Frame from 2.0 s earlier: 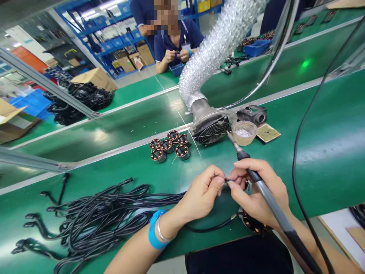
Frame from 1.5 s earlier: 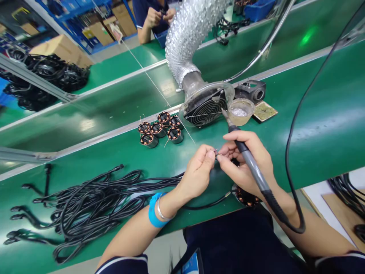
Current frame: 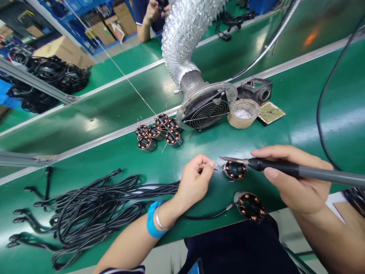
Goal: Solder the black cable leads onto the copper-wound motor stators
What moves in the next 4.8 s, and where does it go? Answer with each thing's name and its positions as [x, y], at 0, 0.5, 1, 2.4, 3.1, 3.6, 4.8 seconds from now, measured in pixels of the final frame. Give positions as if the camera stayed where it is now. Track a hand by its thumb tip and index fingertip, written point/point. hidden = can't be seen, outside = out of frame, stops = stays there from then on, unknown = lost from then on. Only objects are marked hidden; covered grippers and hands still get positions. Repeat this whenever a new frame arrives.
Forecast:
soldering iron: [288, 169] [287, 166] [286, 166] [298, 183] [290, 174] [294, 173] [255, 178]
left hand: [213, 162]/[211, 171] [213, 162]/[211, 172] [213, 163]/[212, 172] [214, 163]/[212, 173] [214, 163]/[212, 174] [215, 163]/[213, 173] [221, 164]/[213, 173]
right hand: [263, 165]/[256, 156] [263, 162]/[256, 156] [261, 162]/[255, 157] [264, 172]/[258, 161] [265, 164]/[262, 155] [263, 164]/[264, 151] [229, 169]/[223, 155]

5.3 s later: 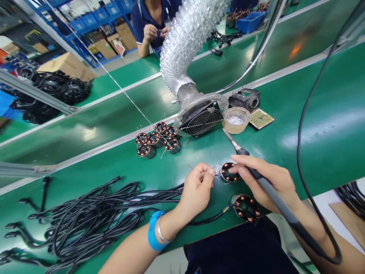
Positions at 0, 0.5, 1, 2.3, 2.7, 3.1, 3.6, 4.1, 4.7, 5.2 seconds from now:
soldering iron: [266, 185] [289, 181] [288, 194] [265, 187] [287, 205] [295, 205] [299, 204] [273, 189] [248, 192] [252, 197]
left hand: [213, 168]/[213, 177] [215, 168]/[214, 178] [215, 168]/[215, 178] [215, 168]/[212, 179] [215, 169]/[214, 179] [216, 169]/[214, 180] [217, 170]/[214, 180] [217, 170]/[215, 181] [216, 174]/[215, 184] [222, 174]/[219, 187]
right hand: [239, 171]/[232, 158] [262, 174]/[254, 170] [259, 186]/[250, 178] [237, 170]/[230, 162] [262, 194]/[249, 185] [265, 194]/[254, 183] [267, 190]/[258, 178] [244, 174]/[241, 168] [227, 174]/[219, 175] [229, 180]/[222, 178]

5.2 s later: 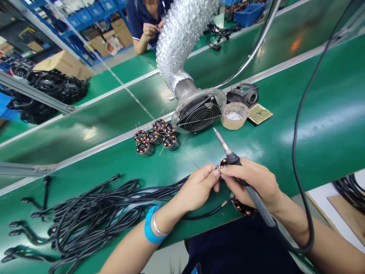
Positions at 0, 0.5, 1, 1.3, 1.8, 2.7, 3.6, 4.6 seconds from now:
soldering iron: [250, 190] [253, 180] [286, 192] [290, 195] [286, 199] [298, 175] [251, 180] [252, 180]
left hand: [220, 169]/[217, 182] [221, 167]/[215, 178] [219, 168]/[218, 179] [218, 167]/[218, 179] [219, 168]/[218, 179] [220, 168]/[217, 180] [224, 175]/[217, 174] [222, 167]/[216, 172]
right hand: [227, 175]/[220, 173] [229, 171]/[226, 161] [255, 180]/[248, 163] [262, 184]/[253, 178] [257, 188]/[247, 182] [263, 160]/[259, 148] [231, 170]/[228, 170] [227, 172]/[225, 167]

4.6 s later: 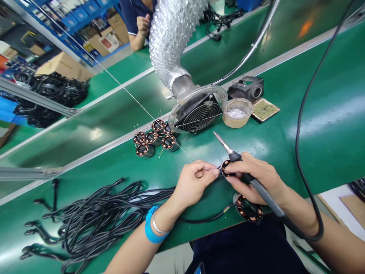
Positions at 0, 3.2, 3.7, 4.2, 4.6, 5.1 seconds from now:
soldering iron: [257, 185] [159, 149] [135, 88] [130, 88] [201, 173] [251, 187]
copper-wound motor stator: [229, 169] [120, 176] [135, 101] [128, 105] [112, 109] [112, 109]
copper-wound motor stator: [249, 208] [140, 180] [137, 123] [135, 97] [123, 98] [123, 98]
black power cable: [160, 194] outside [56, 125] stops
black power cable: [201, 221] outside [60, 127] stops
copper-wound motor stator: [144, 150] [144, 150] [144, 150] [144, 150] [146, 151] [136, 164]
copper-wound motor stator: [140, 139] [140, 139] [140, 139] [140, 139] [140, 141] [125, 157]
left hand: [223, 171]/[218, 175] outside [49, 140]/[42, 124] [67, 171]/[84, 165] [140, 151]/[141, 144] [131, 160]/[134, 163]
right hand: [229, 176]/[226, 171] [141, 167]/[142, 146] [127, 97]/[127, 90] [125, 92]/[124, 89] [191, 169]/[178, 172] [242, 181]/[235, 183]

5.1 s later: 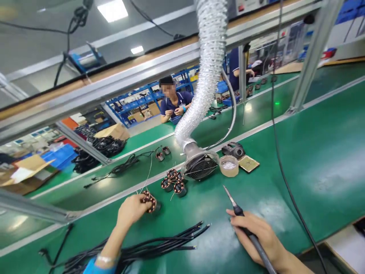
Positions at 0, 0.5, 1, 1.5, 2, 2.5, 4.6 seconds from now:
soldering iron: [246, 229] [257, 229] [221, 214] [228, 223] [233, 232] [240, 235] [242, 227]
copper-wound motor stator: [152, 205] [215, 211] [213, 207] [222, 227] [223, 231] [225, 228] [225, 226]
copper-wound motor stator: [145, 198] [205, 199] stops
black power cable: hidden hidden hidden hidden hidden [150, 242] [123, 257]
left hand: [150, 201]/[150, 205] [211, 204]/[207, 207] [197, 211]/[198, 222] unknown
right hand: [239, 224]/[232, 223] [243, 218]/[238, 212] [217, 215]/[214, 201] [223, 243]/[215, 219] [226, 243]/[217, 220] [231, 240]/[220, 220] [231, 234]/[224, 214]

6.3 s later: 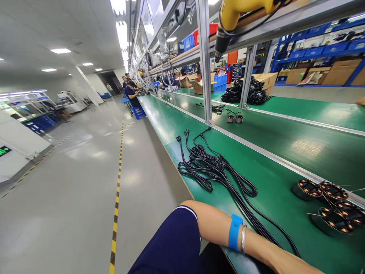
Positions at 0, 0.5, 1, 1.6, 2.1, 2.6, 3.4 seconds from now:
black power cable: hidden hidden [251, 199] [266, 205] [272, 209] stops

